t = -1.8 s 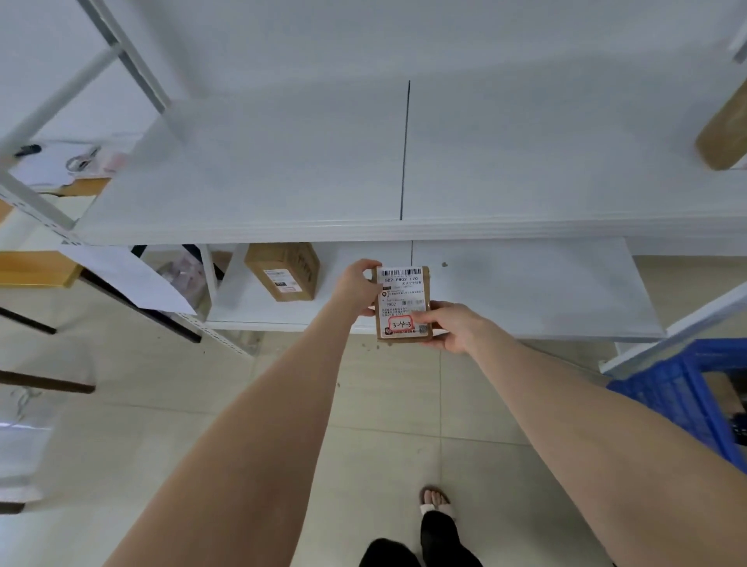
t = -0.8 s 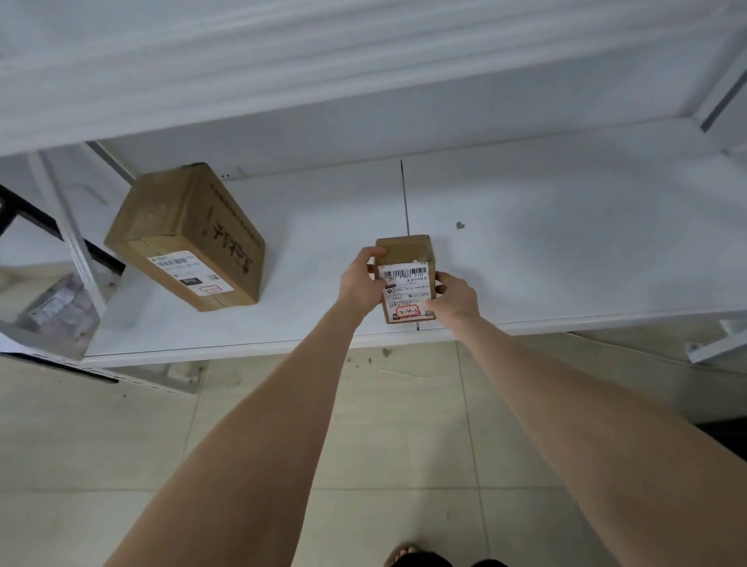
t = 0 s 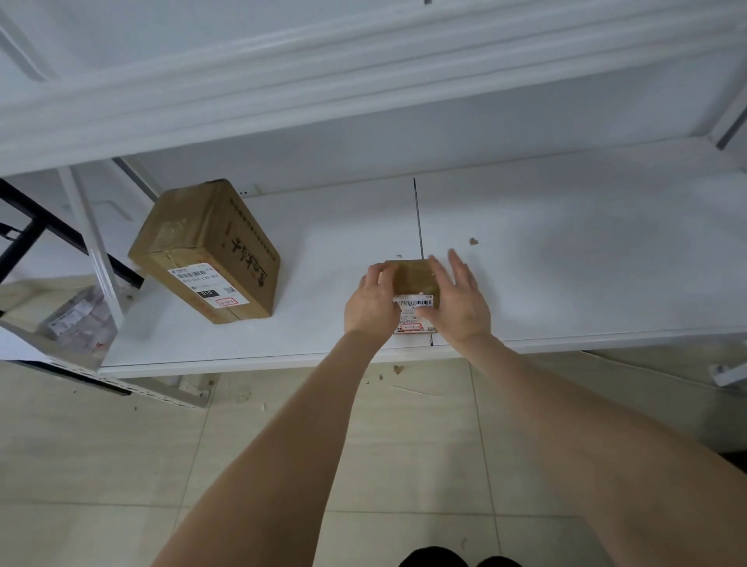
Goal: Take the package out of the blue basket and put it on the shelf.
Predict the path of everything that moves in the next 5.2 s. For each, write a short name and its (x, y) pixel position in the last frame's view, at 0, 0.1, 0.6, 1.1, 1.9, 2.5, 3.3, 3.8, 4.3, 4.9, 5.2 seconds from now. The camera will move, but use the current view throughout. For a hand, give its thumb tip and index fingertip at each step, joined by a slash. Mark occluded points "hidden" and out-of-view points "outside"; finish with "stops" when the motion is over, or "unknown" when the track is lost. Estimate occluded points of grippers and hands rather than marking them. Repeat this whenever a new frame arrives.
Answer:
small cardboard box with white label: (412, 295) (411, 295) (411, 284) (412, 262) stops
left hand: (387, 303)/(396, 265) (389, 304)/(403, 275) (393, 288)/(403, 267) (392, 262)/(403, 247) (473, 227)/(490, 197) unknown
right hand: (417, 308)/(432, 257) (425, 304)/(413, 269) (436, 290)/(417, 265) (434, 265)/(420, 245) (548, 242)/(541, 198) unknown

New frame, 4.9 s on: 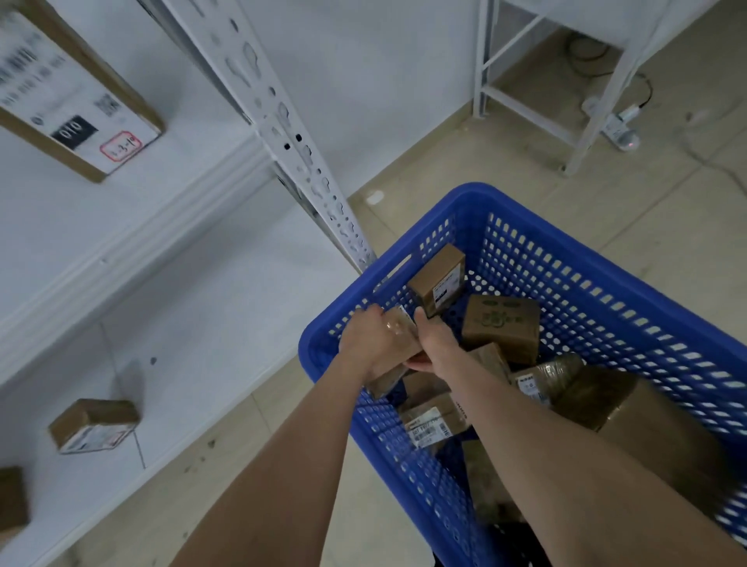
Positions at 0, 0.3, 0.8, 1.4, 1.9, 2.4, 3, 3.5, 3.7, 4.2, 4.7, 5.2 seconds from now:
small cardboard box with red-topped label: (396, 339) (394, 300) (142, 204) outside outside outside outside (19, 215) (59, 216) (61, 222) (66, 231) (67, 218)
left hand: (388, 323)/(382, 318) (377, 278)/(380, 277) outside unknown
right hand: (415, 310)/(409, 331) (419, 272)/(407, 299) (35, 256)/(90, 216) unknown

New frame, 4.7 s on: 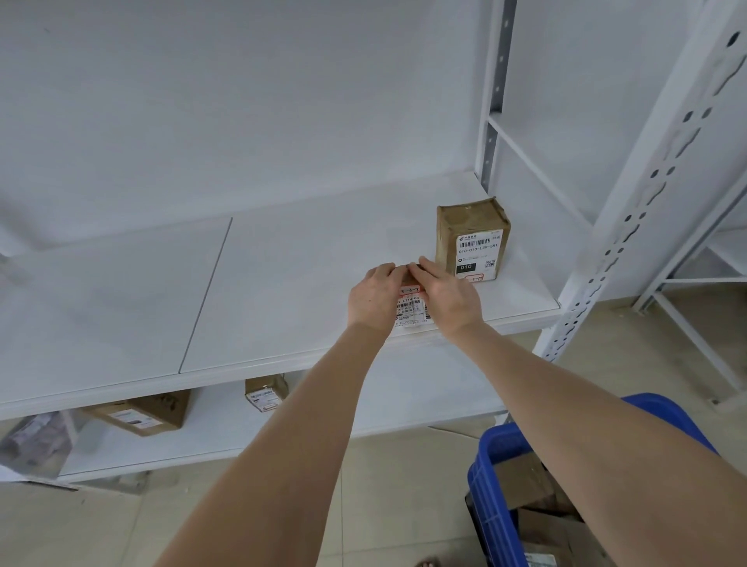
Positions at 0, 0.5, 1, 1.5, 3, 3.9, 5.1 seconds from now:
small cardboard box with red-topped label: (410, 298) (406, 287) (403, 274) (408, 271) (405, 263) stops
flat cardboard box with 060 label: outside outside outside outside outside (627, 548) (490, 523)
left hand: (389, 287)/(401, 264) (383, 278)/(392, 254) (379, 263)/(390, 241) (387, 257)/(396, 231) (667, 550)/(657, 532) (625, 505)/(594, 502) (390, 460)/(384, 455)
right hand: (429, 288)/(413, 260) (425, 276)/(407, 254) (418, 261)/(405, 238) (424, 265)/(419, 227) outside (623, 519)/(651, 515) (591, 450)/(580, 447)

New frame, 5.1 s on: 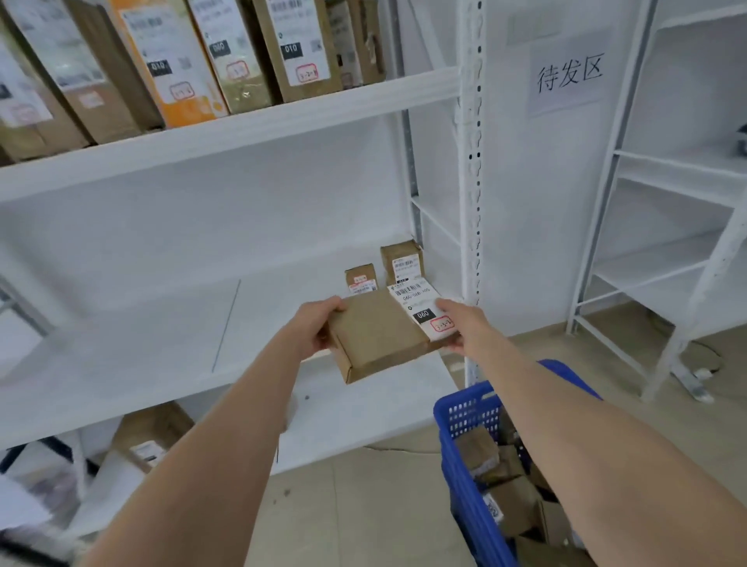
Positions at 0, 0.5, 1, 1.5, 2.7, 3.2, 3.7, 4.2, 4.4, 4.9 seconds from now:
flat cardboard box with 060 label: (390, 329) (300, 340) (266, 350) (247, 360) (50, 366) (21, 369) (27, 372) (24, 387) (21, 388) (8, 388)
left hand: (348, 309)/(346, 310) (261, 326)/(257, 336) (222, 340)/(225, 335) (196, 366)/(197, 353) (14, 365)/(25, 359) outside (4, 370)/(7, 365) (2, 383)/(6, 376) (0, 381)/(1, 375) (10, 391)/(31, 366)
right hand: (433, 306)/(436, 315) (351, 325)/(356, 326) (322, 346)/(324, 343) (302, 353)/(303, 350) (91, 352)/(107, 350) (68, 359)/(86, 353) (73, 365)/(91, 358) (74, 380)/(90, 372) (72, 383)/(99, 365) (71, 382)/(65, 359)

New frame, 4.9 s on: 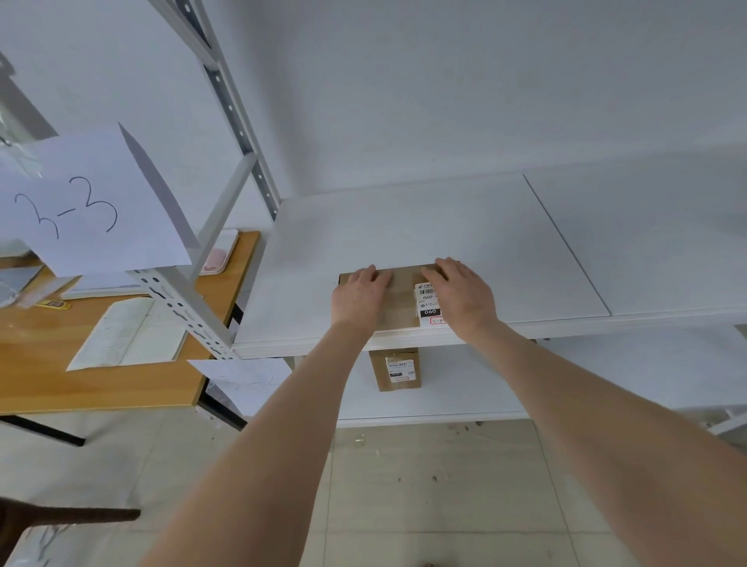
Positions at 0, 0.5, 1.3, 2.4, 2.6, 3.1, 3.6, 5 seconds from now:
flat cardboard box with 060 label: (399, 297) (400, 292) (409, 261) (469, 277) stops
left hand: (371, 296)/(386, 264) (367, 292)/(387, 259) (378, 270)/(394, 236) outside outside outside outside outside
right hand: (442, 298)/(428, 262) (443, 291)/(428, 264) (451, 270)/(438, 243) outside outside outside outside outside

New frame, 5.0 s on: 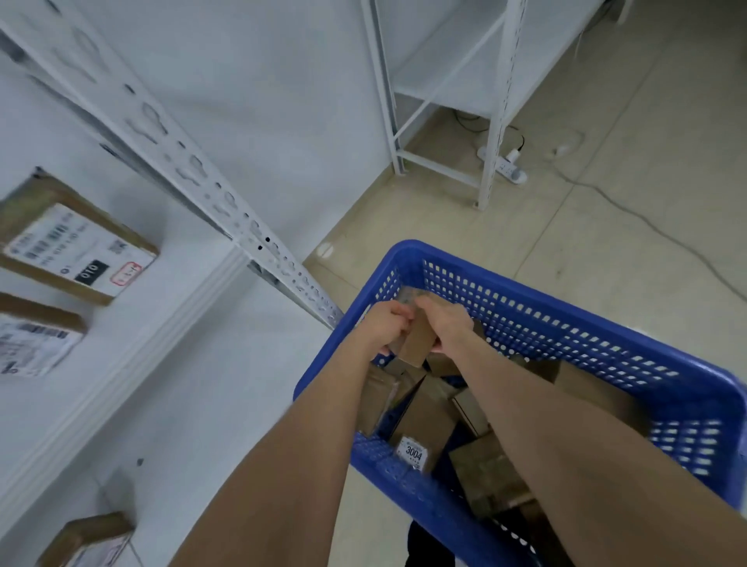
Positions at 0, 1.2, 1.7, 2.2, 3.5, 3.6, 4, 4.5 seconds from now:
tall cardboard box with 010 label: (416, 330) outside outside outside outside outside outside outside
left hand: (406, 318)/(417, 314) outside unknown
right hand: (412, 296)/(441, 309) outside outside unknown

